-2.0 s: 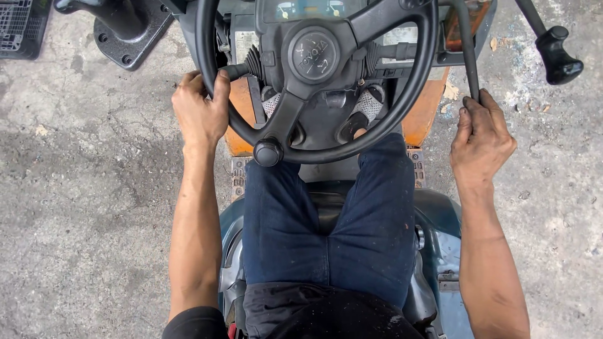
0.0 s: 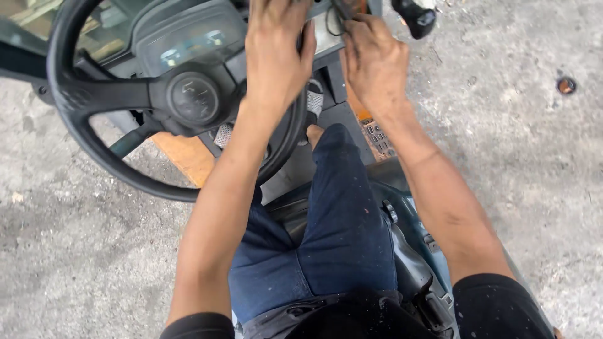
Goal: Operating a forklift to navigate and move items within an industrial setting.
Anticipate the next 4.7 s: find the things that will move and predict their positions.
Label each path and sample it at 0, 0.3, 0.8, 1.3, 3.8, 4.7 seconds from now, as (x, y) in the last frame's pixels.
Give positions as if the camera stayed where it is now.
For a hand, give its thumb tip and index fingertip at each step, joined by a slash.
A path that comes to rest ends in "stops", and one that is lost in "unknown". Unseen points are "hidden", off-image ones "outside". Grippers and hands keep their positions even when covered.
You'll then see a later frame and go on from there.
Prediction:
black steering wheel: (188, 96) (202, 81) (222, 82) (208, 81) (147, 119) (169, 105)
hydraulic lever with round black knob: (349, 21) (356, 2) outside outside outside outside
left hand: (311, 49)/(315, 25) (295, 143)/(301, 130) (149, 142)/(149, 119) (125, 128)/(128, 125) (11, 175)/(35, 147) (66, 128)/(67, 107)
right hand: (345, 34)/(344, 24) (352, 21)/(355, 10) (391, 14)/(395, 1) (402, 14)/(406, 5) outside outside

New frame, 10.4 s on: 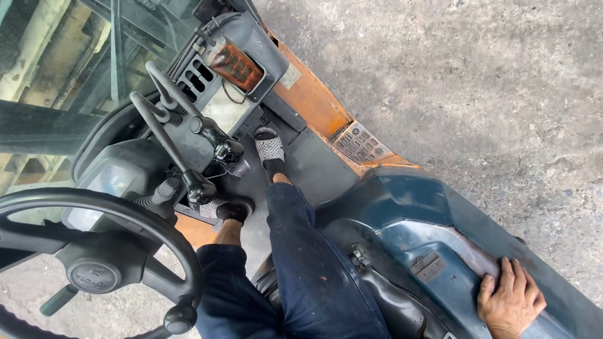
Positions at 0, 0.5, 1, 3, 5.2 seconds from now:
black steering wheel: (92, 273) (93, 274) (160, 216) (109, 258) (80, 270)
right hand: (489, 278)/(505, 268) (498, 271)/(513, 261) (500, 252)/(515, 244) (497, 258)/(511, 247) (427, 295)/(442, 282)

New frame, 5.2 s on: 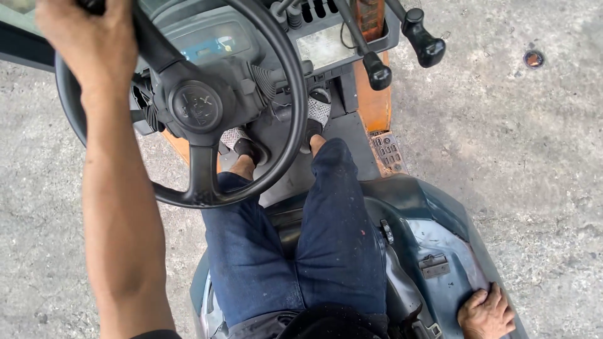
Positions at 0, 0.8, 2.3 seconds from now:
black steering wheel: (195, 102) hidden (237, 99)
right hand: (481, 289)/(495, 284) (484, 295)/(496, 291) (511, 292)/(520, 285)

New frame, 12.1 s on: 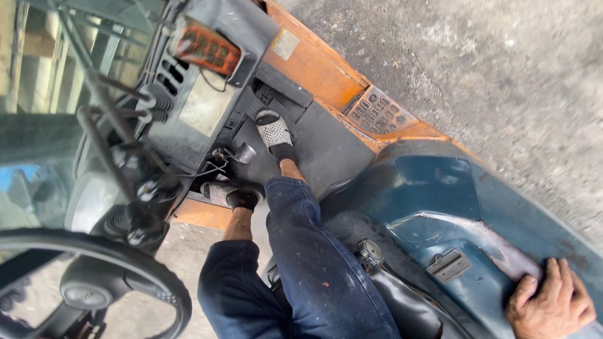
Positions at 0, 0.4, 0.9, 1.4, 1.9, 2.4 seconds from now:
black steering wheel: (85, 292) (78, 292) (58, 323) (49, 334) (40, 320) (46, 312)
hydraulic lever with round black knob: (122, 188) (122, 188) (122, 188) (120, 192) (121, 186) (154, 202)
short dark direction lever: hidden (76, 333) (82, 320) (79, 315) (77, 310) (77, 310)
left hand: (11, 335)/(27, 316) outside outside outside outside outside
right hand: (532, 285)/(547, 273) (507, 303)/(523, 292) outside/(193, 334) (67, 307)/(59, 298) (71, 298)/(59, 285) (105, 304)/(93, 295)

